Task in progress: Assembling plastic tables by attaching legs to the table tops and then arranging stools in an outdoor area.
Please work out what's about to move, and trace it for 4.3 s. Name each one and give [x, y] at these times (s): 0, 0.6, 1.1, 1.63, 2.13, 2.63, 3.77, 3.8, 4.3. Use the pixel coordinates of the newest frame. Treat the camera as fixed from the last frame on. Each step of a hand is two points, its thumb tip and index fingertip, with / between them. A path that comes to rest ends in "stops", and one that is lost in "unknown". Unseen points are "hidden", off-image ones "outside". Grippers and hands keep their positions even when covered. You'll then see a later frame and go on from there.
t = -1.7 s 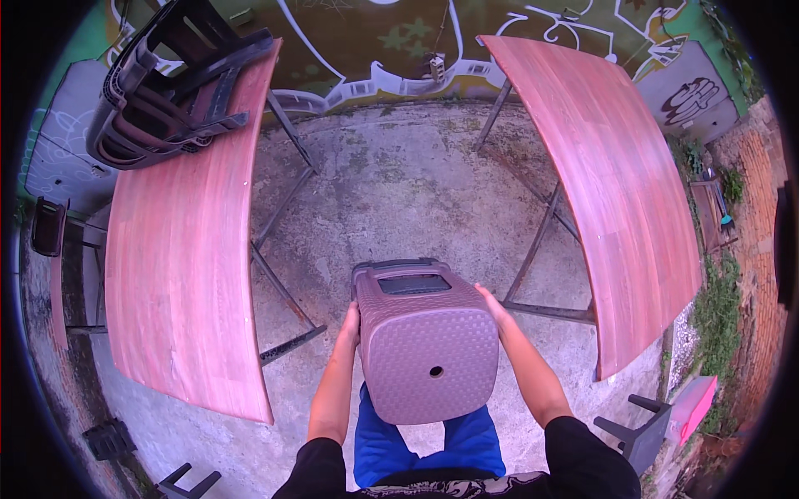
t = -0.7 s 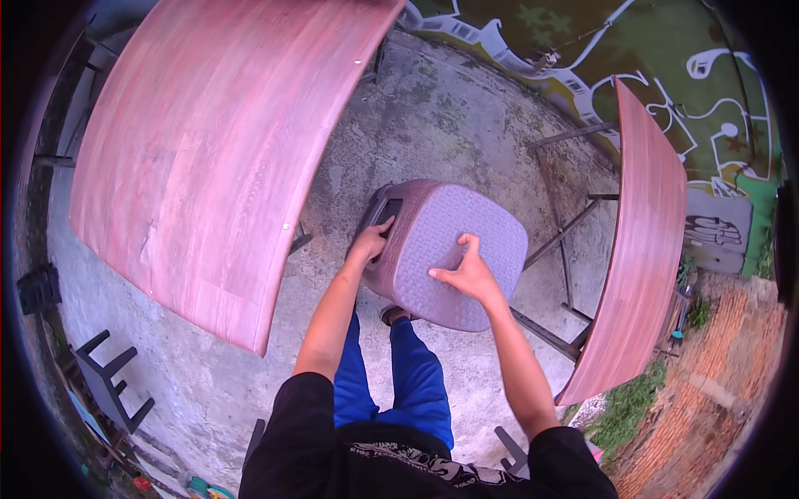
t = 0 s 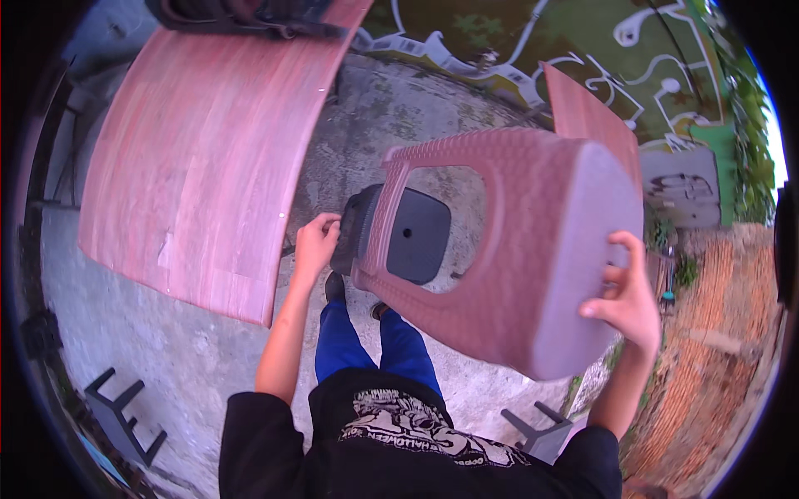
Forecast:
mauve plastic stool: [512, 249] [605, 428] [572, 480] [559, 465] [619, 425] [666, 362] [630, 206] [627, 206] [620, 204]
left hand: [337, 223]/[338, 218] [325, 319]/[324, 325] [408, 320]/[407, 313] [525, 411]/[519, 405] [606, 430]/[598, 407] [661, 356]/[654, 335] [624, 282]/[618, 280] stops
right hand: [580, 312]/[616, 237] [623, 492]/[662, 469] outside [564, 488]/[573, 484] [618, 426]/[626, 421] [665, 366]/[670, 358] [624, 211]/[626, 198] [621, 208]/[623, 195] [619, 209]/[614, 201]

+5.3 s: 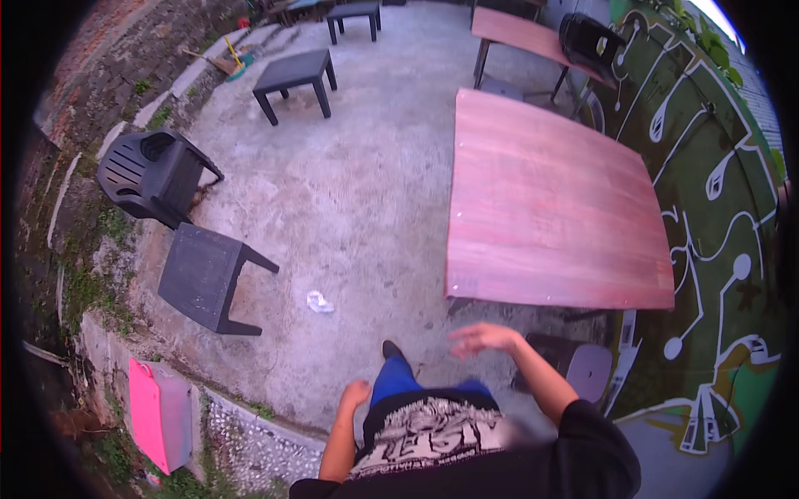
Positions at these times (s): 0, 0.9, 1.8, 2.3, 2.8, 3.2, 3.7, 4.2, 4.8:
dark grey plastic stool: [499, 90] [499, 90] [499, 90] [507, 98] [507, 90] [512, 73] [517, 24] outside [354, 26]
left hand: [372, 386]/[369, 383] [369, 170]/[369, 170] [463, 85]/[462, 89] [480, 102]/[480, 106] [484, 103]/[484, 107] [483, 104]/[483, 111] [478, 56]/[477, 60] [523, 35]/[528, 48] [409, 119]/[414, 139]
right hand: [462, 351]/[452, 343] [447, 116]/[447, 116] [502, 73]/[506, 78] [503, 97]/[508, 105] [505, 94]/[509, 99] [517, 81]/[521, 83] [533, 28]/[537, 27] outside outside/[297, 5]

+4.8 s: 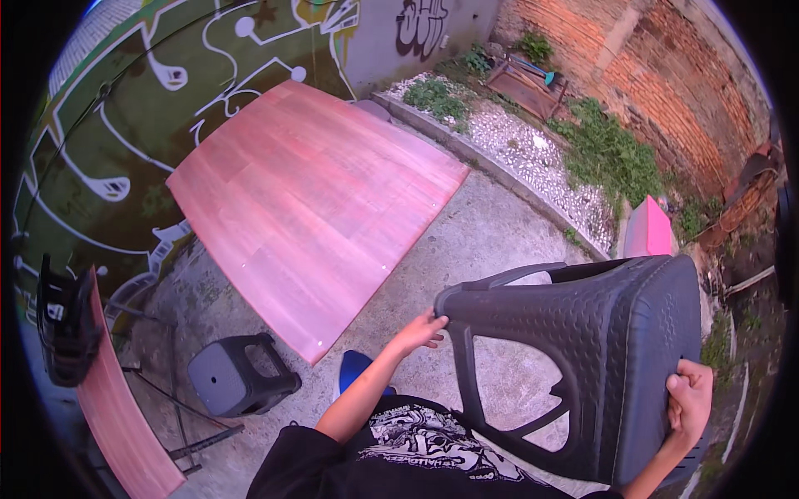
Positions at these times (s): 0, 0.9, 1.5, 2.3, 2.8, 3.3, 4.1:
dark grey plastic stool: [581, 362] [480, 185] [421, 184] [410, 198] stops
left hand: [448, 317]/[439, 310] [434, 207]/[431, 207] [469, 209]/[454, 220] [477, 313]/[469, 307] [403, 392]/[395, 386] [296, 440]/[291, 433] [254, 413]/[258, 409]
right hand: [675, 376]/[674, 386] [478, 164]/[487, 171] [421, 165]/[426, 170] [471, 235]/[471, 237] [383, 347]/[376, 352] [229, 406]/[231, 403] [224, 396]/[230, 384]

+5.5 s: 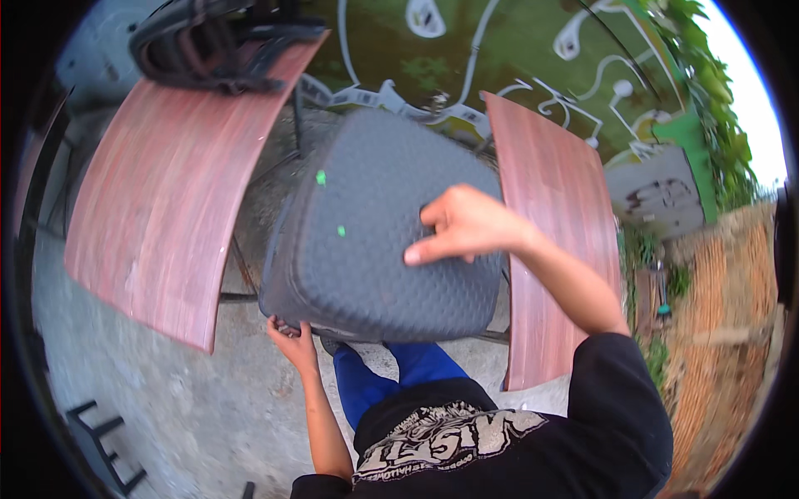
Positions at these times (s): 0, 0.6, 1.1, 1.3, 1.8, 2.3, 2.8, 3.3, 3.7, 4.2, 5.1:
dark grey plastic stool with green spots: [387, 231] [430, 122] [403, 169] [407, 173] [402, 175] [402, 175] [402, 175] [402, 175] [402, 175] [402, 175] [414, 183]
dark grey plastic stool: hidden [339, 283] [339, 283] [339, 283] [339, 283] [355, 285] [405, 292] [409, 297] [410, 299] [402, 291] [402, 291]
left hand: [304, 319]/[277, 314] [344, 288]/[322, 272] [336, 379]/[313, 371] [348, 373]/[325, 367] [333, 388]/[311, 380] [308, 461]/[291, 454] [310, 425]/[292, 413] [294, 424]/[277, 412] [313, 305]/[306, 287] [306, 226]/[303, 214] [290, 219]/[287, 205]
right hand: [414, 258]/[457, 246] [442, 120]/[460, 117] [406, 170]/[415, 165] [407, 170]/[414, 165] [340, 304]/[341, 289] [355, 305]/[368, 291] [406, 312]/[415, 299] [397, 301]/[411, 302] [397, 314]/[414, 312] [402, 205]/[408, 206] [419, 176]/[430, 185]

